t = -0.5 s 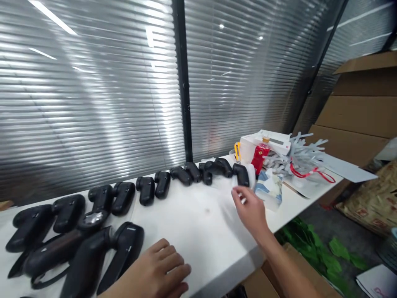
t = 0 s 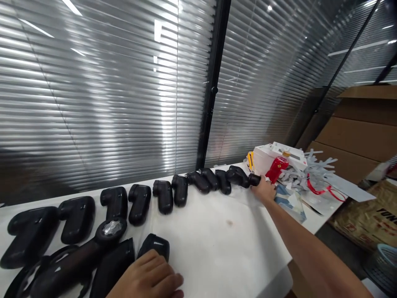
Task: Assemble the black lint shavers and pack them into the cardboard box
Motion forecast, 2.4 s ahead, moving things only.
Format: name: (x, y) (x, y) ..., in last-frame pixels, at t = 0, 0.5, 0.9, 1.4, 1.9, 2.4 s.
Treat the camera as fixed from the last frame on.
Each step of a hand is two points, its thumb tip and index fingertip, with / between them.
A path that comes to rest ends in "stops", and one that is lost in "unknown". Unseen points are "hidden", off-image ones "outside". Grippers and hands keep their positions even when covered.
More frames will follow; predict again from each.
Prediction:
black lint shaver: (255, 180) (262, 194) (255, 255) (263, 213) outside hidden
right hand: (254, 182)/(260, 178) (257, 190)/(268, 183) (250, 241)/(248, 229) (259, 202)/(261, 199) outside outside

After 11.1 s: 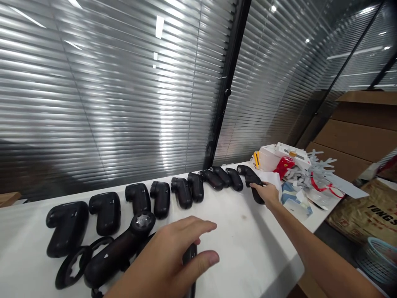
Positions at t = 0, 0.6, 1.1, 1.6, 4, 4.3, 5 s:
black lint shaver: (234, 179) (234, 178) (236, 172) (259, 252) outside outside outside
black plastic ring cap: (73, 267) (73, 267) (73, 267) (73, 267) (152, 273) (163, 273) (163, 287)
left hand: (214, 252)/(219, 228) (207, 250)/(210, 229) (202, 242)/(205, 223) (163, 225)/(167, 227) outside/(170, 266) outside/(178, 261) outside/(172, 281)
right hand: (256, 182)/(259, 184) (234, 174)/(238, 171) (231, 167)/(234, 162) (251, 229)/(238, 227) outside/(159, 271) outside/(164, 268) (184, 292)/outside

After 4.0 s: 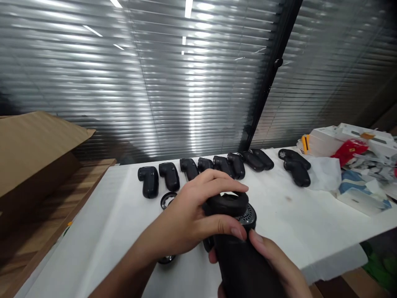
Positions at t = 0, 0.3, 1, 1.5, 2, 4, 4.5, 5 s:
black lint shaver: (242, 258) (244, 259) (243, 262) (252, 263) (250, 263) hidden hidden hidden
black plastic ring cap: (227, 202) (235, 204) (233, 214) (247, 216) (236, 212) hidden hidden hidden
left hand: (248, 233)/(249, 194) (241, 225)/(253, 192) (255, 267)/(244, 208) (237, 226)/(251, 205) (236, 243)/(236, 221) outside unknown
right hand: (244, 224)/(221, 210) (248, 220)/(225, 209) (253, 218)/(218, 227) (261, 210)/(221, 223) (253, 229)/(235, 211) unknown

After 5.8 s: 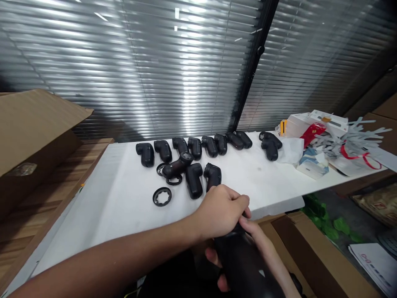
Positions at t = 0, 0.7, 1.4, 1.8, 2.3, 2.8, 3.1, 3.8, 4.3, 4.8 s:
black lint shaver: (243, 261) (237, 248) (229, 196) (224, 196) (232, 198) (237, 202) (236, 198) (236, 206) (229, 202) (233, 211)
left hand: (249, 199)/(253, 220) (255, 199)/(262, 222) (246, 167)/(232, 186) (238, 157)/(243, 174) (239, 164)/(234, 178) (246, 164)/(253, 180) (242, 159)/(252, 176) (238, 166)/(235, 181) (244, 165)/(246, 182) (246, 174)/(248, 190)
right hand: (236, 213)/(227, 221) (226, 239)/(224, 213) (214, 204)/(214, 183) (217, 192)/(221, 177) (229, 184)/(229, 182) (222, 209)/(229, 182) (225, 203)/(228, 183) (235, 180)/(216, 194) (220, 199)/(227, 187) (216, 213)/(228, 192)

